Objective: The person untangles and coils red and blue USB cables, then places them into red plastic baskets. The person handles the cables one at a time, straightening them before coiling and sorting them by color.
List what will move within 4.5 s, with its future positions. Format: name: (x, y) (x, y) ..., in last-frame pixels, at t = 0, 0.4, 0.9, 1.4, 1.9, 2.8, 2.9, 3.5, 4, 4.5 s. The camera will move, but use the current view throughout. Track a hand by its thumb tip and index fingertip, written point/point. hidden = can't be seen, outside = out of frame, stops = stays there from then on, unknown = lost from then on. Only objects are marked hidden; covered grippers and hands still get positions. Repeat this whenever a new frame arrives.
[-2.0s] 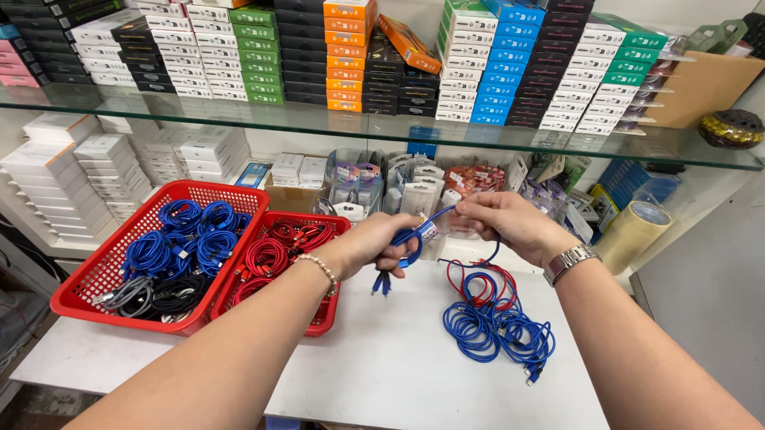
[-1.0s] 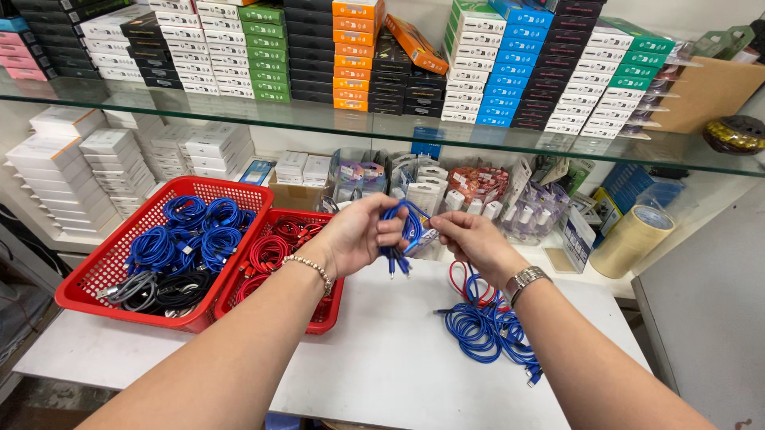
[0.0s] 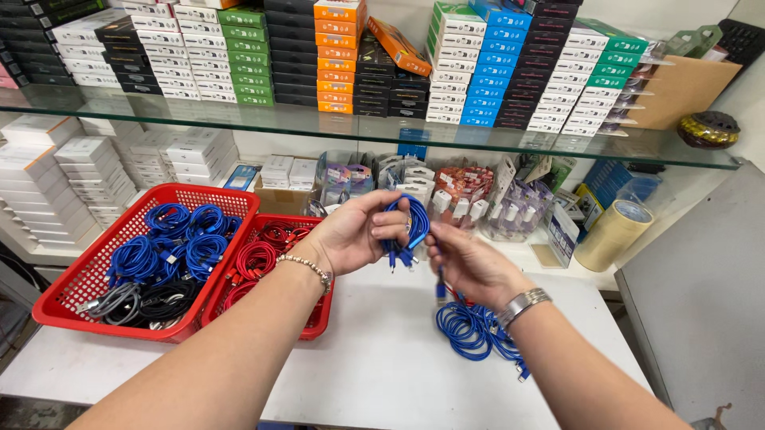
blue braided USB cable: (409, 227) (381, 227) (391, 232) (412, 227) (346, 223) (208, 211) (208, 215) (203, 219) stops
left hand: (397, 187)/(400, 203) (382, 187)/(390, 196) (399, 202)/(408, 216) (411, 217)/(412, 216) (340, 217)/(326, 213) (182, 221)/(178, 215) (188, 225)/(185, 219) (234, 203)/(235, 200) (373, 209)/(376, 210) (465, 279)/(461, 282)
right hand: (437, 225)/(432, 233) (392, 238)/(384, 241) (406, 208)/(427, 180) (417, 219)/(421, 214) (356, 221)/(350, 219) (223, 210)/(229, 198) (218, 214)/(219, 202) (242, 207)/(247, 207) (373, 224)/(372, 224) (500, 308)/(497, 304)

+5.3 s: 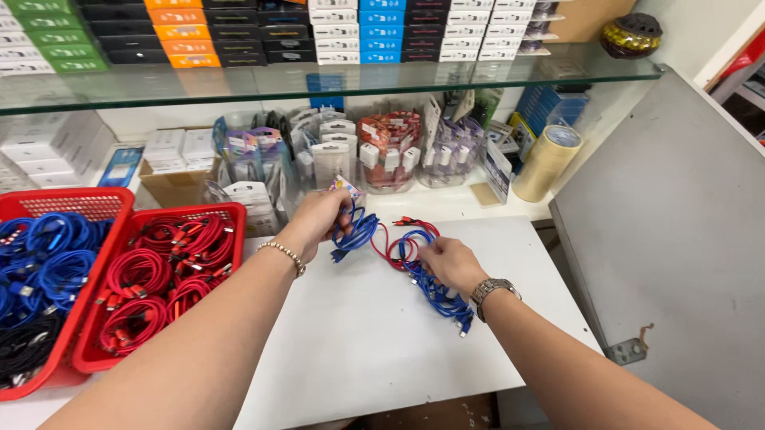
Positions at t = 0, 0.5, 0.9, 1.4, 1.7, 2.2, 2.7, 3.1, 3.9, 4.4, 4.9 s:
blue braided USB cable: (355, 233) (316, 205) (314, 188) (387, 217) (380, 208) (412, 234) (340, 203) (317, 191) (347, 209) (356, 211) (341, 195)
left hand: (347, 201)/(348, 211) (248, 160)/(252, 170) (223, 165)/(225, 168) (365, 160)/(371, 199) (392, 251)/(373, 274) (348, 191)/(367, 216) (327, 162)/(342, 168) (264, 180)/(265, 188) (327, 175)/(334, 186) (279, 238)/(276, 248) (323, 193)/(333, 202)
right hand: (418, 250)/(424, 263) (371, 178)/(362, 190) (426, 180)/(447, 190) (377, 179)/(362, 188) (429, 169)/(422, 167) (401, 182)/(398, 161) (353, 218)/(359, 206) (461, 177)/(449, 175) (353, 248)/(359, 238) (456, 168)/(460, 178) (355, 223)/(346, 216)

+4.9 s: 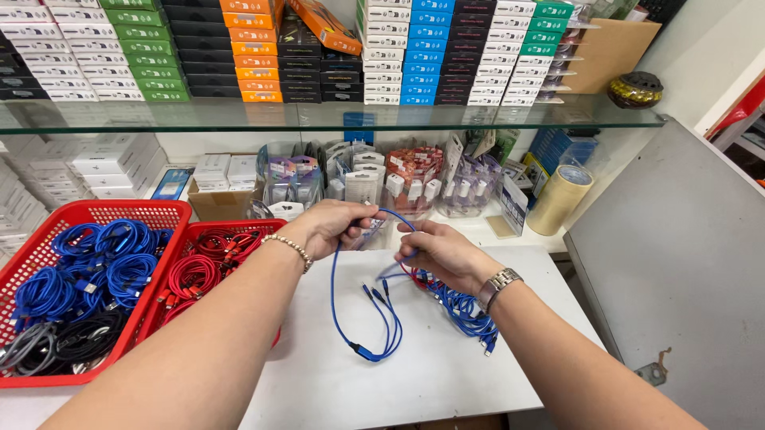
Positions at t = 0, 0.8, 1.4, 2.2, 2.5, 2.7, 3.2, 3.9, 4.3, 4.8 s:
blue braided USB cable: (385, 215) (406, 218) (394, 202) (365, 228) (403, 211) (386, 170) (397, 226) (433, 250) (413, 219) (411, 222)
left hand: (375, 210)/(383, 218) (380, 223)/(378, 242) (363, 220)/(358, 242) (356, 228)/(361, 245) (402, 180)/(413, 200) (369, 124)/(381, 128) (411, 202)/(406, 222) (404, 232)/(385, 248) (360, 223)/(343, 231) (343, 213)/(328, 228)
right hand: (405, 236)/(395, 231) (460, 214)/(451, 220) (476, 184)/(467, 190) (405, 213)/(391, 229) (441, 200)/(435, 207) (408, 229)/(391, 241) (450, 201)/(443, 218) (428, 228)/(419, 240) (456, 220)/(444, 218) (502, 191)/(494, 188)

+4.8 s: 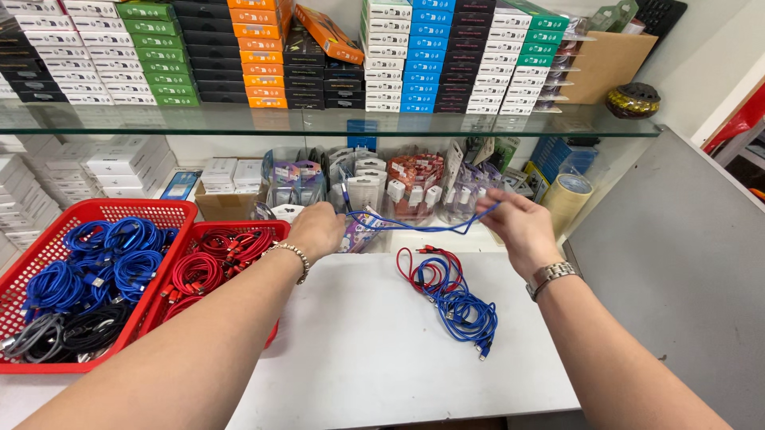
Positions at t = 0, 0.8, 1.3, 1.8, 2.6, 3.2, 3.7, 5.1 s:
blue braided USB cable: (409, 227) (405, 220) (373, 213) (369, 235) (328, 208) (355, 182) (337, 249) (361, 221)
left hand: (343, 217)/(328, 231) (310, 210)/(298, 222) (313, 215)/(311, 227) (364, 198)/(371, 211) (325, 168)/(335, 171) (337, 150)/(354, 158) (346, 234)/(343, 262) (353, 216)/(359, 216)
right hand: (498, 197)/(490, 194) (509, 217)/(520, 191) (465, 261)/(490, 248) (397, 249)/(399, 236) (357, 288)/(350, 289) (405, 226)/(396, 231) (397, 225)/(387, 235) (383, 220)/(379, 224)

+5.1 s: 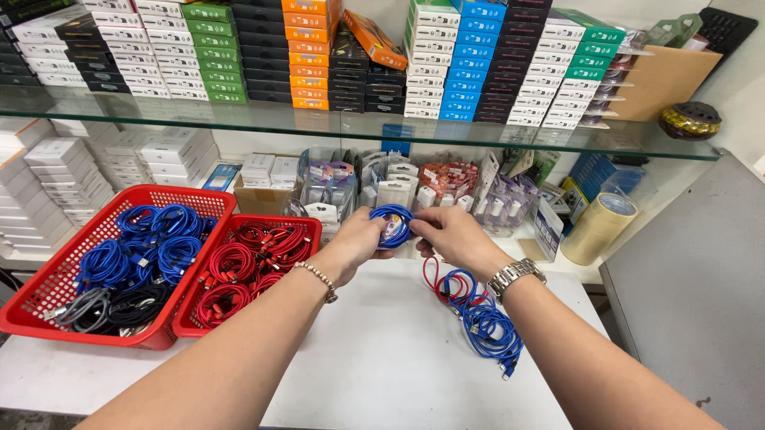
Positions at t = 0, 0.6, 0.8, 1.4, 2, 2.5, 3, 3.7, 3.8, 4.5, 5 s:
blue braided USB cable: (391, 226) (374, 220) (350, 211) (234, 207) (132, 208) (140, 215) stops
blue braided USB cable: (489, 328) (489, 328) (489, 328) (489, 328) (489, 328) (489, 328) (489, 328) (489, 328) (489, 328) (504, 291) (520, 210)
left hand: (384, 219)/(388, 220) (365, 216)/(368, 214) (340, 216)/(351, 205) (224, 207)/(216, 196) (121, 217)/(111, 217) (128, 219)/(113, 206) (196, 204)/(201, 202) (382, 230)/(384, 230) (409, 238)/(410, 238) (487, 267)/(489, 282) (500, 250)/(485, 252)
right hand: (413, 225)/(409, 230) (379, 220)/(383, 208) (370, 209)/(344, 215) (249, 208)/(249, 213) (144, 200)/(155, 194) (150, 221)/(151, 197) (200, 210)/(200, 194) (385, 239)/(389, 227) (414, 250)/(418, 238) (521, 266)/(522, 278) (562, 160)/(557, 166)

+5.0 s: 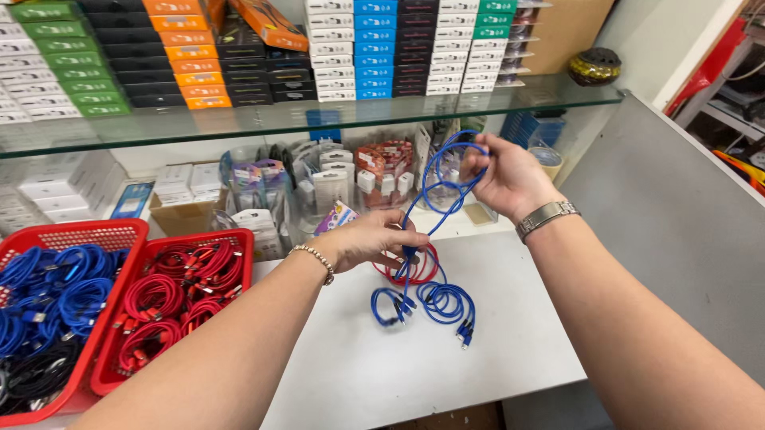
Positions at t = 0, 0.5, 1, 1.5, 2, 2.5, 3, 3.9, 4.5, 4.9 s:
blue braided USB cable: (442, 191) (345, 169) (357, 190) (359, 214) (340, 223) (302, 229) (346, 211) (367, 202) (400, 228) (396, 214)
left hand: (427, 236)/(416, 239) (258, 210)/(266, 212) (344, 172)/(370, 197) (290, 209)/(297, 221) (350, 180)/(360, 189) (274, 167)/(289, 186) (367, 182)/(365, 208) (356, 196)/(347, 218) (363, 226)/(349, 248) (368, 217)/(365, 240)
right hand: (480, 131)/(475, 138) (467, 136)/(460, 147) (382, 128)/(371, 127) (458, 170)/(448, 171) (367, 185)/(364, 189) (418, 203)/(412, 221) (405, 184)/(400, 198) (396, 205)/(395, 223) (451, 222)/(447, 233) (430, 210)/(426, 215)

